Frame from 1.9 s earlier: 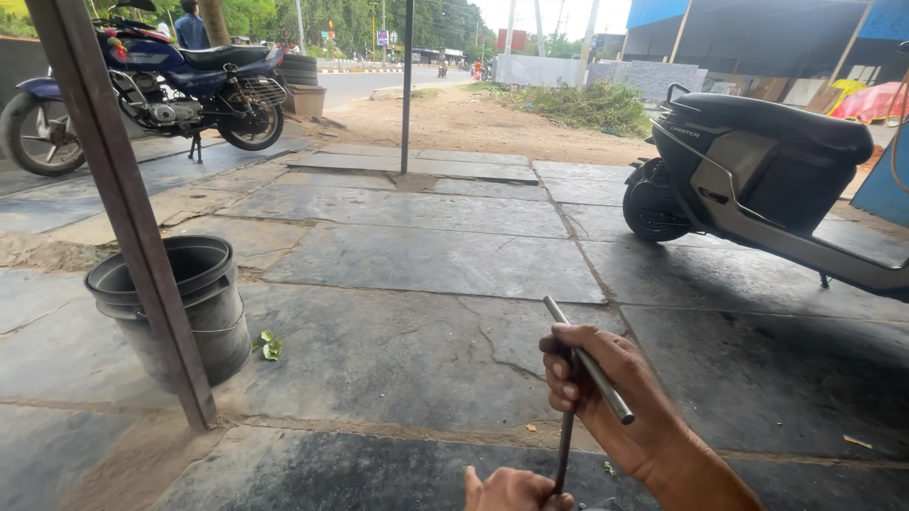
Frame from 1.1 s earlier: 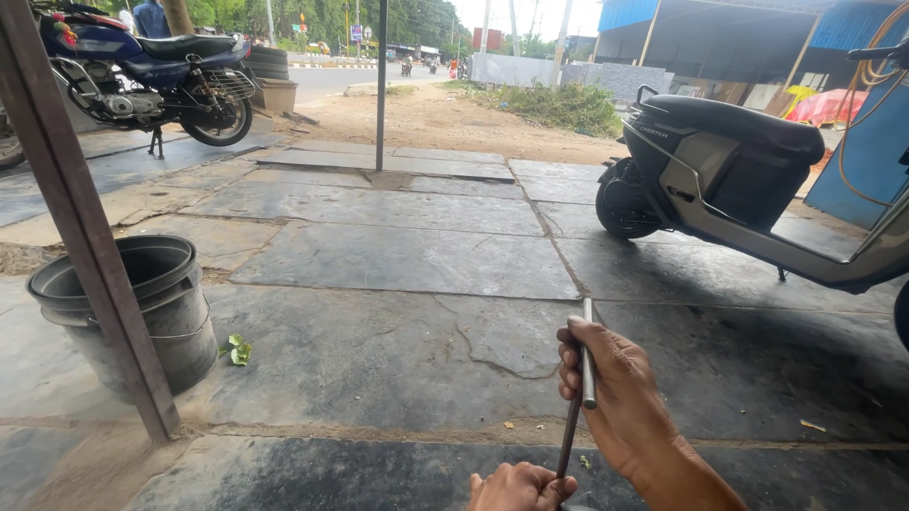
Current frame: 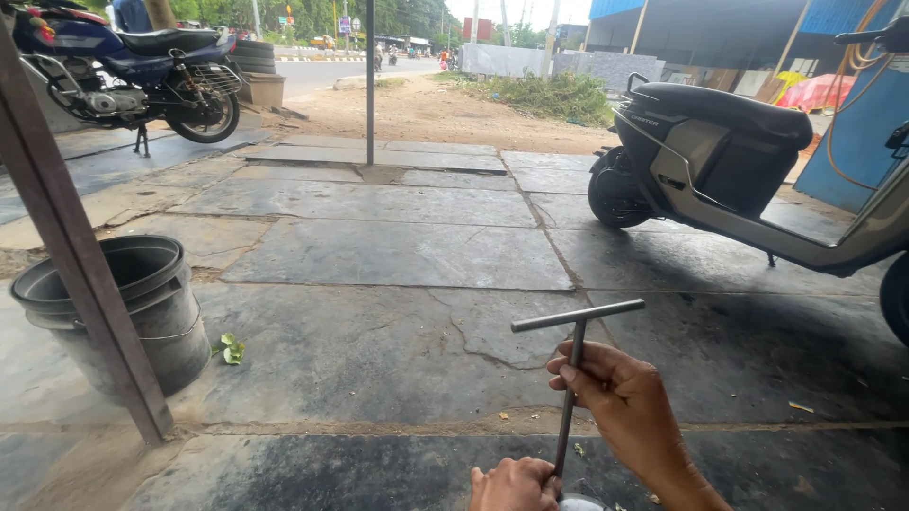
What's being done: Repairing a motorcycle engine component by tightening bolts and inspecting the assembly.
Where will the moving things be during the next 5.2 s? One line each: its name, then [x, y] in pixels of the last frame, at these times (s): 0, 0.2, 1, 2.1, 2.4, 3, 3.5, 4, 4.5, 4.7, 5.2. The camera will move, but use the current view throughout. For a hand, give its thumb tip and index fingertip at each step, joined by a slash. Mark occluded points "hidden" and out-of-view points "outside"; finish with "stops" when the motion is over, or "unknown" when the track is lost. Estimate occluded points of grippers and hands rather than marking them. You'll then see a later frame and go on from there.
metal T-handle socket wrench: [574, 363] [637, 358] outside outside outside outside [762, 507] [752, 491] [742, 499] [724, 507] [720, 502]
left hand: [555, 485]/[555, 480] [546, 497]/[560, 480] outside outside outside outside outside outside outside outside outside/[715, 507]
right hand: [568, 372]/[560, 352] [640, 368]/[629, 344] outside outside outside outside outside/[762, 477] outside/[735, 482] outside/[738, 478] outside/[722, 485] outside/[707, 502]

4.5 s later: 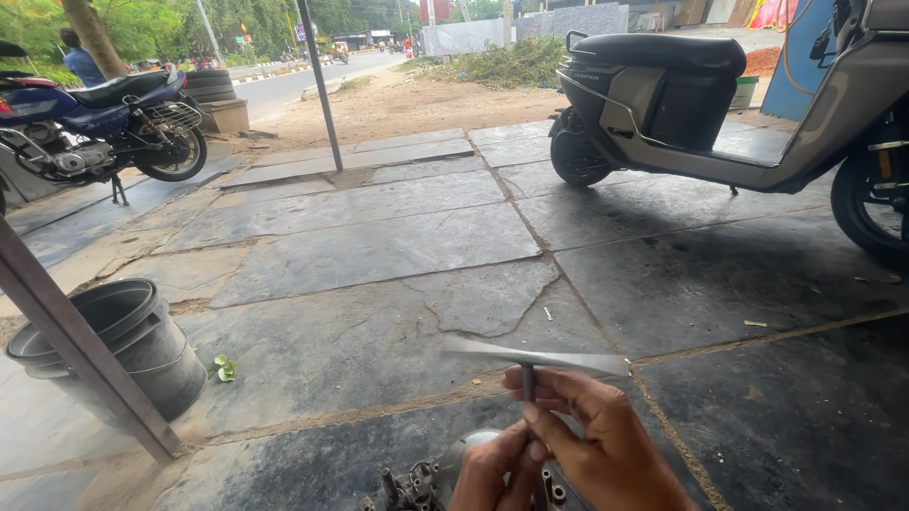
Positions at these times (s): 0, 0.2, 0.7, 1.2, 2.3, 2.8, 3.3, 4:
left hand: [547, 447]/[544, 420] [548, 447]/[534, 420] [551, 446]/[537, 408] [548, 454]/[539, 440] [540, 459]/[541, 433] [534, 460]/[539, 433] [537, 462]/[542, 436] [546, 469]/[541, 444]
right hand: [525, 409]/[513, 378] [524, 414]/[524, 388] [509, 416]/[515, 403] [555, 383]/[514, 392] [526, 355]/[519, 389] [516, 362]/[515, 395] [528, 358]/[513, 387] [567, 344]/[515, 396]

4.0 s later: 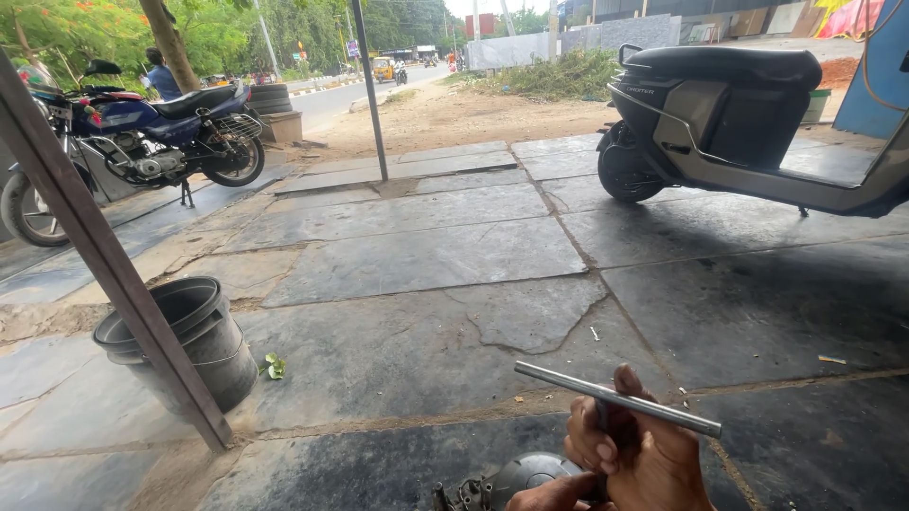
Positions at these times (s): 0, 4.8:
metal T-handle socket wrench: [604, 424] [586, 446]
right hand: [643, 371]/[584, 421] [602, 461]/[571, 434]

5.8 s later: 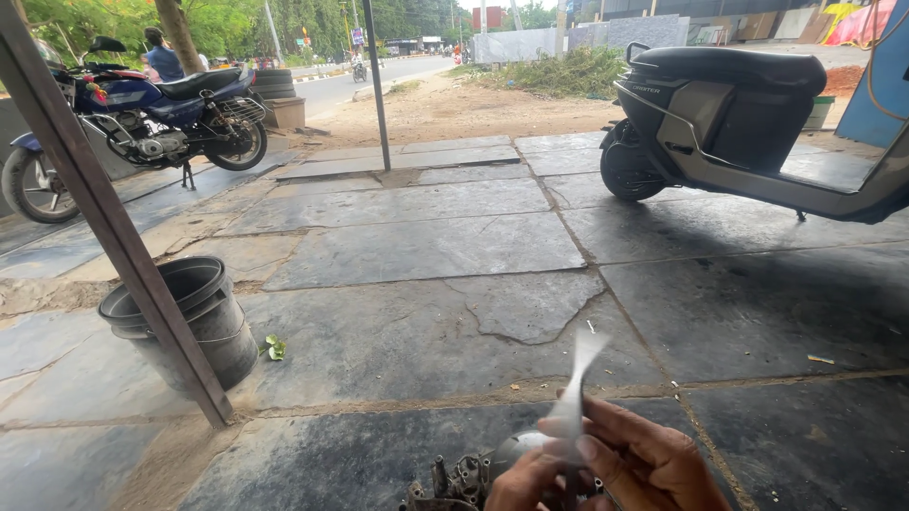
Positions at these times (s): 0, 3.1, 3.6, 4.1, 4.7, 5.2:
metal T-handle socket wrench: [572, 429] [549, 468] [642, 432] [680, 416] [661, 425] [562, 398]
right hand: [587, 453]/[570, 408] [549, 492]/[529, 452] [639, 448]/[627, 401] [677, 434]/[665, 379] [657, 446]/[646, 393] [578, 405]/[561, 365]

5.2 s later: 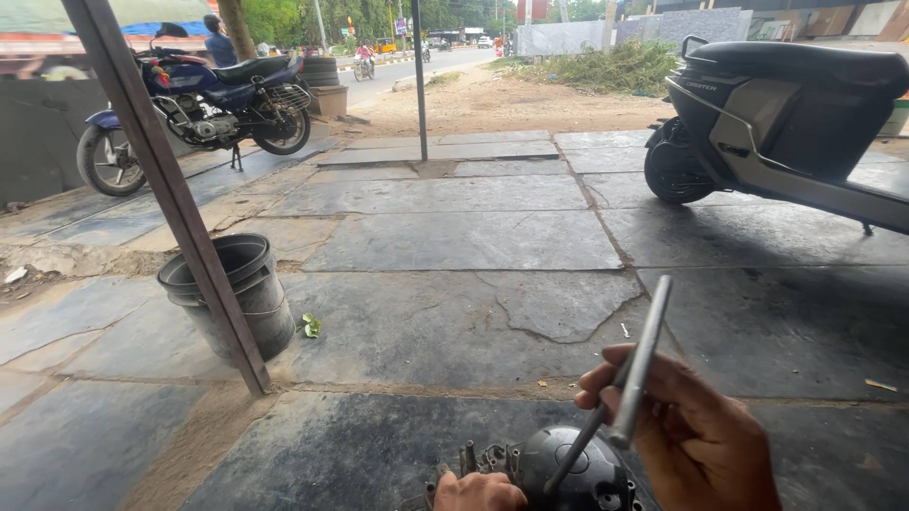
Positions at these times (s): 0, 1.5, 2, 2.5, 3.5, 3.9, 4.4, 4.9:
metal T-handle socket wrench: [612, 393] [530, 417] [541, 403] [530, 407] [526, 400] [519, 401] [523, 405] [632, 406]
right hand: [628, 401]/[612, 359] [539, 413]/[524, 387] [527, 418]/[513, 393] [524, 417]/[516, 381] [526, 413]/[506, 383] [509, 407]/[510, 352] [506, 375]/[505, 352] [666, 341]/[623, 359]

